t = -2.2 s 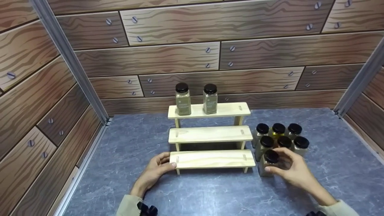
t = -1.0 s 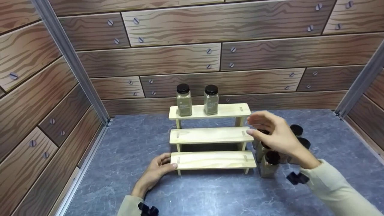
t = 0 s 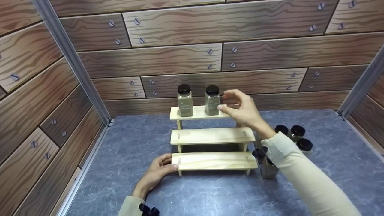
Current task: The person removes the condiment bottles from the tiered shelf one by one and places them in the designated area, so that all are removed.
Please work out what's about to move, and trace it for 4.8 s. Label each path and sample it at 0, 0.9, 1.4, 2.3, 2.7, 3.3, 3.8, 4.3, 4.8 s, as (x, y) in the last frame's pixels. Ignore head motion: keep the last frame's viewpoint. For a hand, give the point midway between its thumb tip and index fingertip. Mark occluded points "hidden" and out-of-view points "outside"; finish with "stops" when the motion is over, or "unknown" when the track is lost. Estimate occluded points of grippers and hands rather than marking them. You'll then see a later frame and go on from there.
black-capped jar of grey-green spice: (212, 101) (212, 101) (216, 102) (234, 109) (241, 114) (252, 121) (264, 129) (279, 136) (290, 142)
right hand: (226, 104) (216, 99) (220, 100) (239, 108) (245, 112) (257, 120) (268, 128) (283, 135) (295, 141)

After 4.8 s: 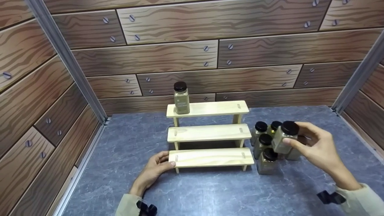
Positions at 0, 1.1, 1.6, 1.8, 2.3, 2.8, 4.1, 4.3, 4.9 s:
black-capped jar of grey-green spice: (285, 137) (290, 153) (287, 159) stops
right hand: (290, 136) (294, 153) (292, 158) (291, 159) (289, 160) (289, 160) (261, 134) (251, 131) (230, 121)

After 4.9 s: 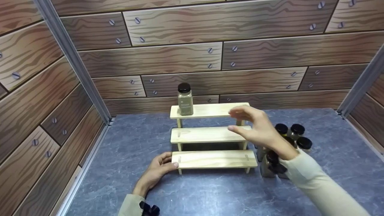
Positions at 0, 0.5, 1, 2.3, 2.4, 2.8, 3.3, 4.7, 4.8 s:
black-capped jar of tan spice: (185, 100) (185, 100) (185, 100) (185, 99) (185, 100) (186, 100) (191, 102) (230, 112) (233, 113)
right hand: (233, 123) (217, 113) (204, 107) (190, 100) (189, 100) (190, 100) (195, 102) (233, 114) (236, 114)

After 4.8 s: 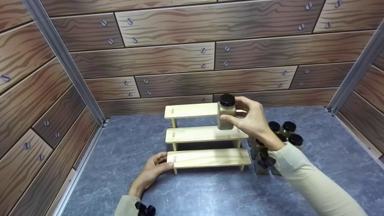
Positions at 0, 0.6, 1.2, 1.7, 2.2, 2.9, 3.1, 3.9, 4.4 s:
black-capped jar of tan spice: (226, 112) (244, 119) (261, 126) (276, 131) (287, 135) (303, 141) (306, 142) (309, 151) (305, 157)
right hand: (229, 113) (247, 119) (265, 126) (279, 132) (291, 135) (308, 141) (311, 142) (313, 152) (308, 156)

